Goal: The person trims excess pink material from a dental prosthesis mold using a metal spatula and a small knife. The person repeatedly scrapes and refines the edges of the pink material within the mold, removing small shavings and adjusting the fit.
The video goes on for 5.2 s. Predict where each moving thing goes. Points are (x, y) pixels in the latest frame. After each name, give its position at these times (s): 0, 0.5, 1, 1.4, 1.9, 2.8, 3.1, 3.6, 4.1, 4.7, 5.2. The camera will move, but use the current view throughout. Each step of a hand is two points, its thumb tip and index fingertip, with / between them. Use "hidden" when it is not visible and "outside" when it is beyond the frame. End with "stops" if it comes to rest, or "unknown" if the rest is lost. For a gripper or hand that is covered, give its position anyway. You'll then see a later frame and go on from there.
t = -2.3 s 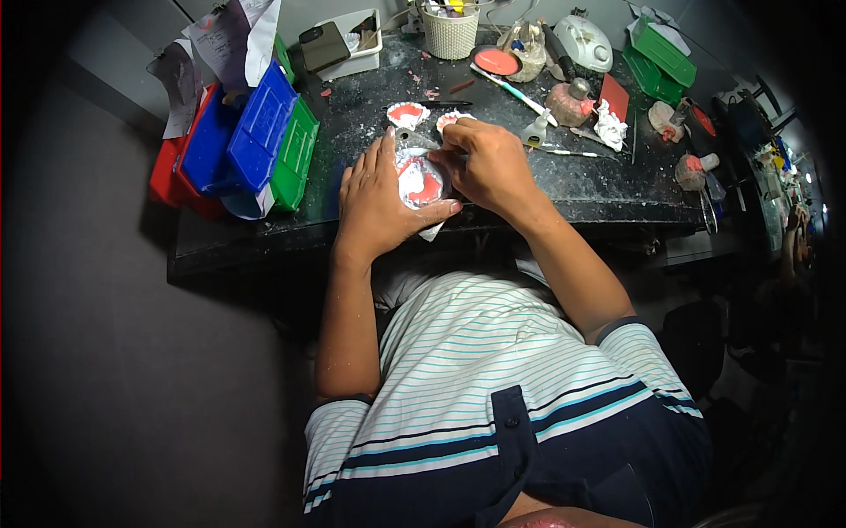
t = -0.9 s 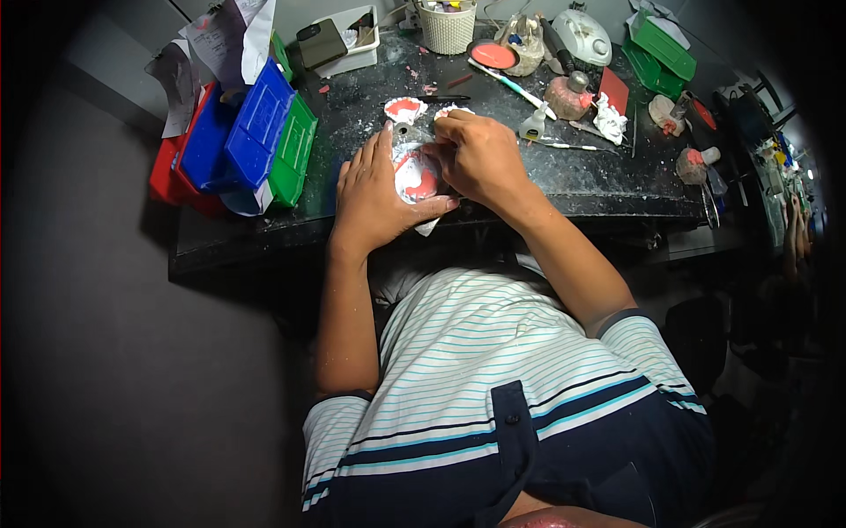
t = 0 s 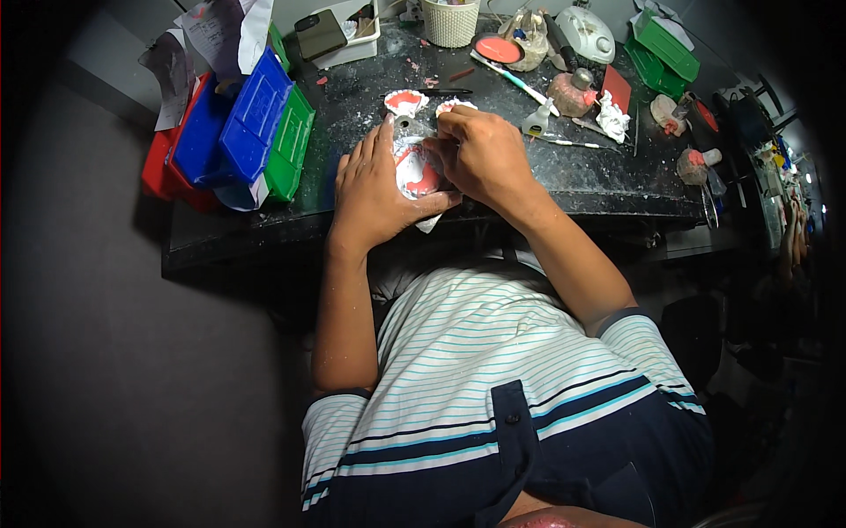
metal dental flask with plaster mold: (416, 169) (415, 167) (421, 171) (411, 181) (411, 186) (412, 186) (406, 179) (390, 168) (388, 176) stops
metal carving knife: (434, 139) (460, 132) (487, 126) (487, 133) (482, 137) (475, 128) (478, 130) (496, 139) (456, 136) (424, 140) (459, 93)
left hand: (451, 205)/(384, 121) (446, 203)/(385, 118) (457, 208)/(395, 119) (413, 237)/(377, 139) (409, 252)/(377, 143) (414, 257)/(380, 144) (402, 245)/(362, 144) (379, 195)/(334, 157) (402, 237)/(358, 135) (442, 199)/(370, 130) (420, 220)/(363, 134)
right hand: (430, 142)/(446, 140) (438, 140)/(439, 136) (454, 128)/(474, 128) (459, 147)/(477, 141) (456, 162)/(470, 152) (451, 145)/(465, 135) (458, 149)/(473, 139) (472, 149)/(490, 141) (452, 148)/(453, 134) (441, 152)/(424, 134) (453, 103)/(443, 86)

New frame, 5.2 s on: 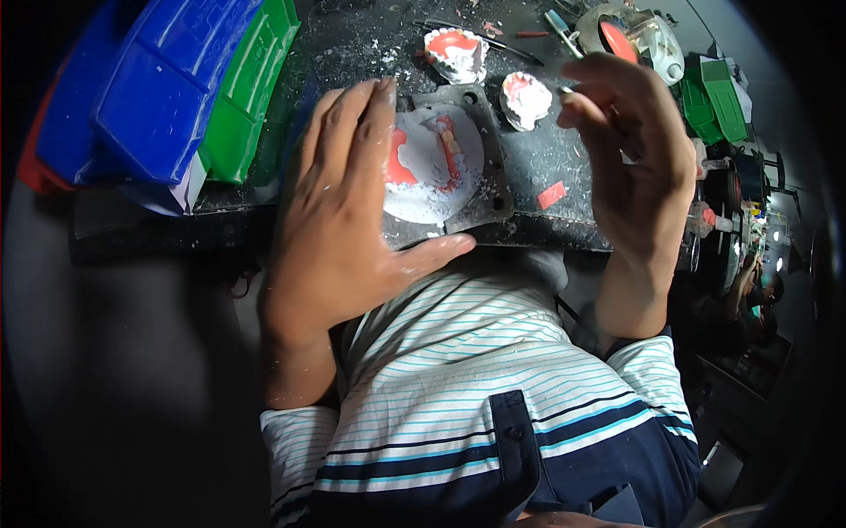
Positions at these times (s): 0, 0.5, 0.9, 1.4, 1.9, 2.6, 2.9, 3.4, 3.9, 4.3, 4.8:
metal dental flask with plaster mold: (423, 165) (424, 160) (445, 159) (481, 157) (463, 152) (464, 151) (463, 151) (464, 150) (464, 151) hidden hidden
metal carving knife: (582, 95) (652, 230) (609, 261) (628, 252) (512, 219) (510, 221) (506, 222) (506, 216) (513, 217) (514, 220) (517, 224)
left hand: (442, 229)/(389, 84) (415, 247)/(384, 104) (485, 247)/(410, 119) (495, 230)/(441, 129) (463, 234)/(443, 70) stops
right hand: (562, 100)/(564, 73) (649, 213)/(632, 174) (619, 247)/(619, 245) (606, 228)/(603, 199) (477, 200)/(482, 169) (476, 193)/(483, 171) (475, 201)/(481, 169) (479, 211)/(477, 168) (494, 208)/(476, 165) (493, 210)/(479, 165) (499, 210)/(484, 163)

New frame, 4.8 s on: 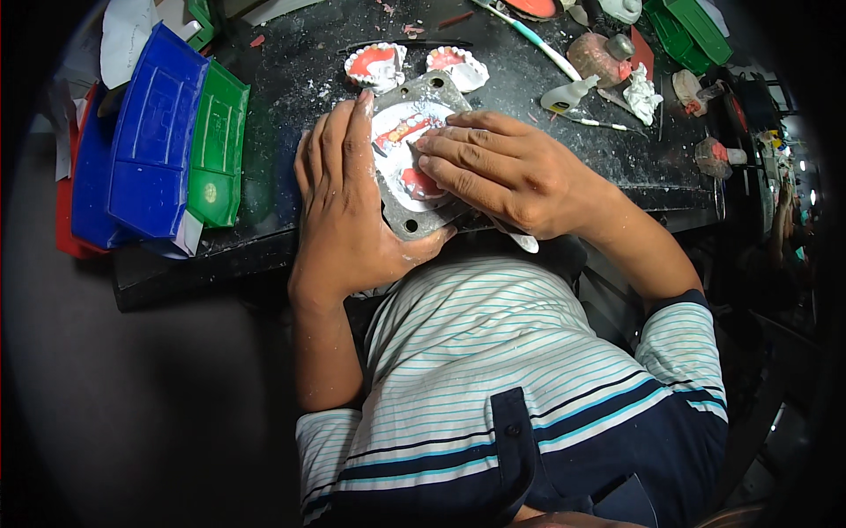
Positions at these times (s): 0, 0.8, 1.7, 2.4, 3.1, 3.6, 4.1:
metal carving knife: (478, 207) (485, 210) (483, 215) (471, 216) (486, 207) (615, 158) (637, 186)
right hand: (460, 199)/(425, 158) (470, 196)/(434, 152) (453, 192)/(435, 151) (434, 202)/(422, 162) (442, 186)/(434, 156) (600, 162)/(628, 198) (619, 168)/(599, 192)

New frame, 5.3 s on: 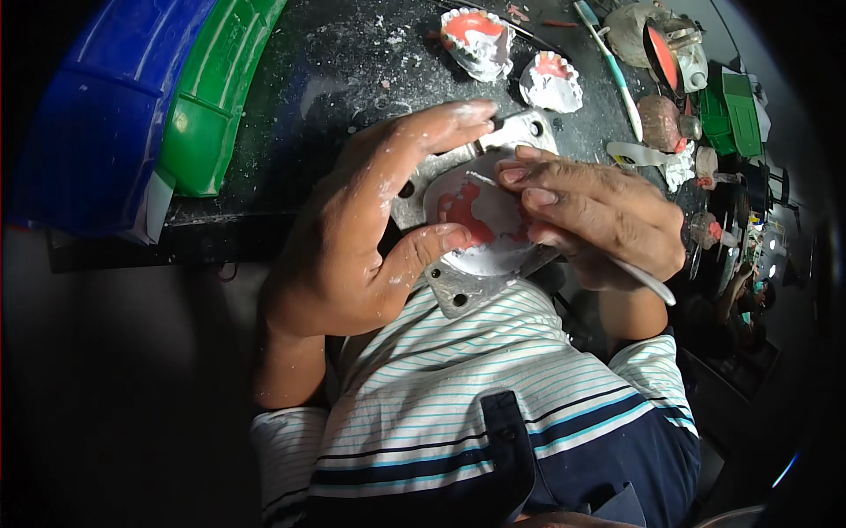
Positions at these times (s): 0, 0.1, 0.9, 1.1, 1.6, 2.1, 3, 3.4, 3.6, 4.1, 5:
metal carving knife: (575, 238) (556, 251) (543, 266) (542, 265) (540, 281) (551, 267) (570, 255) (558, 266) (543, 271) (535, 270) (557, 271)
left hand: (472, 241)/(465, 119) (469, 235)/(467, 124) (453, 222)/(437, 137) (456, 219)/(448, 140) (450, 216)/(449, 153) (452, 212)/(451, 151) (455, 216)/(435, 198) (458, 214)/(427, 154) (439, 209)/(418, 138) (439, 204)/(428, 141) (453, 208)/(429, 145)
right hand: (522, 240)/(519, 195) (508, 249)/(503, 206) (488, 268)/(479, 236) (489, 264)/(480, 233) (491, 265)/(483, 235) (495, 261)/(490, 217) (502, 259)/(506, 208) (493, 263)/(494, 212) (486, 265)/(481, 214) (485, 245)/(477, 207) (493, 260)/(485, 212)

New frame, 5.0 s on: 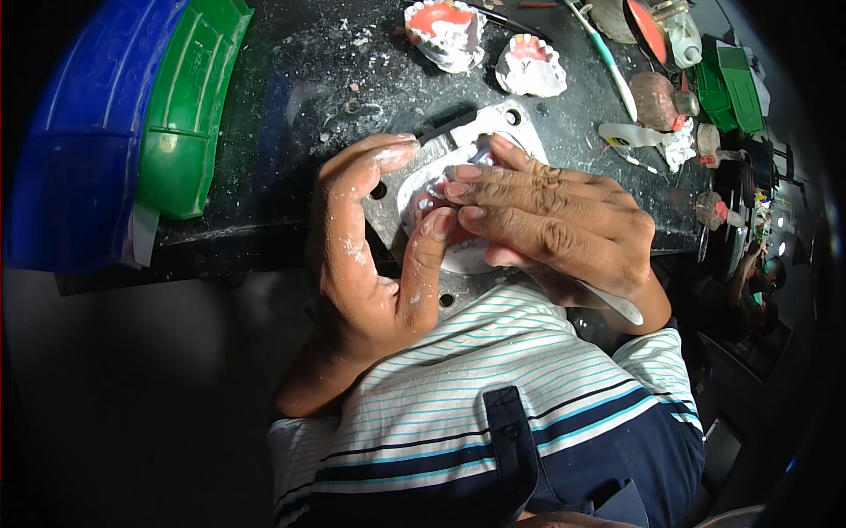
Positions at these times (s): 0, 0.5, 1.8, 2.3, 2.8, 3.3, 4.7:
metal carving knife: (545, 267) (553, 257) (551, 200) (552, 215) (557, 184) (618, 209) (537, 242)
left hand: (435, 207)/(403, 146) (439, 208)/(407, 147) (454, 215)/(410, 144) (443, 213)/(407, 145) (440, 209)/(418, 159) (453, 217)/(434, 188) (447, 215)/(409, 166)
right hand: (478, 259)/(465, 210) (485, 258)/(472, 212) (512, 232)/(481, 189) (508, 247)/(481, 196) (528, 212)/(492, 171) (613, 247)/(551, 174) (481, 222)/(475, 189)

